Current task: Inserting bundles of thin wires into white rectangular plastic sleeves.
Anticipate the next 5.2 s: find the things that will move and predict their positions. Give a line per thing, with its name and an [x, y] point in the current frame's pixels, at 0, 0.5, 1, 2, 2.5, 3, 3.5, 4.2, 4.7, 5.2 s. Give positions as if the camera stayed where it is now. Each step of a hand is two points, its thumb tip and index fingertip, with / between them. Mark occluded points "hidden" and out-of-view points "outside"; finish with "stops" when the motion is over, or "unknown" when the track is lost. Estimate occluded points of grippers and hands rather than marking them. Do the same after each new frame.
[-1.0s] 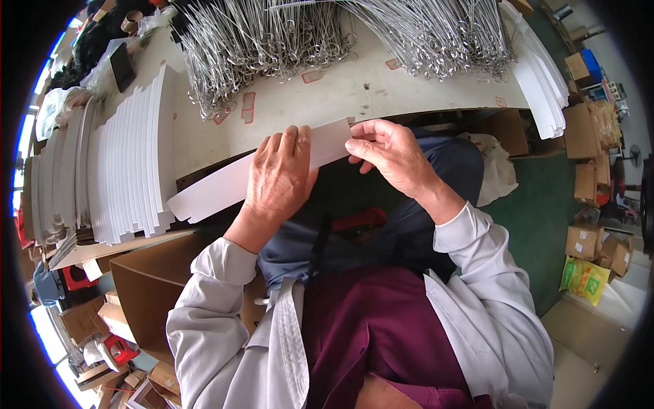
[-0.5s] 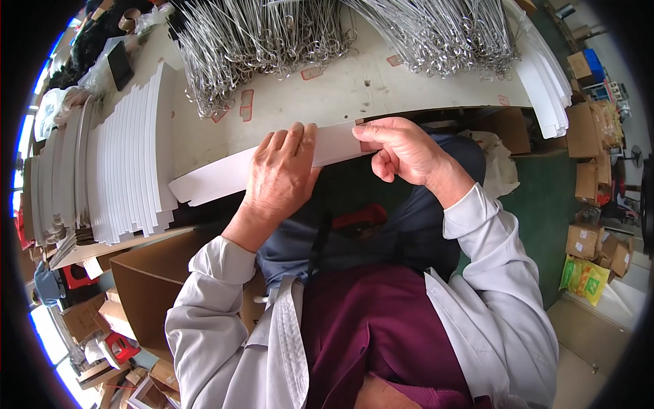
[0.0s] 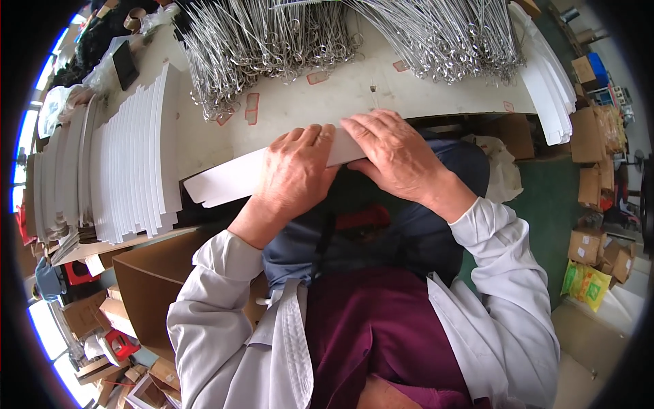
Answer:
long white rectangular sleeve: [290, 161] [299, 149] [297, 124] [303, 121] [313, 159] [305, 193] [317, 211] [330, 217] stops
left hand: [332, 164]/[329, 126] [302, 172]/[294, 128] [280, 149]/[269, 108] [282, 151]/[268, 113] [259, 198]/[251, 161] [310, 212]/[298, 175] [319, 230]/[305, 195] [340, 227]/[330, 188] [348, 225]/[335, 201] [345, 224]/[322, 194]
right hand: [358, 161]/[346, 121] [357, 151]/[349, 113] [348, 129]/[338, 95] [341, 136]/[338, 92] [379, 137]/[368, 115] [353, 180]/[358, 144] [342, 190]/[342, 170] [337, 211]/[341, 217] [341, 208]/[339, 195] [334, 208]/[336, 208]

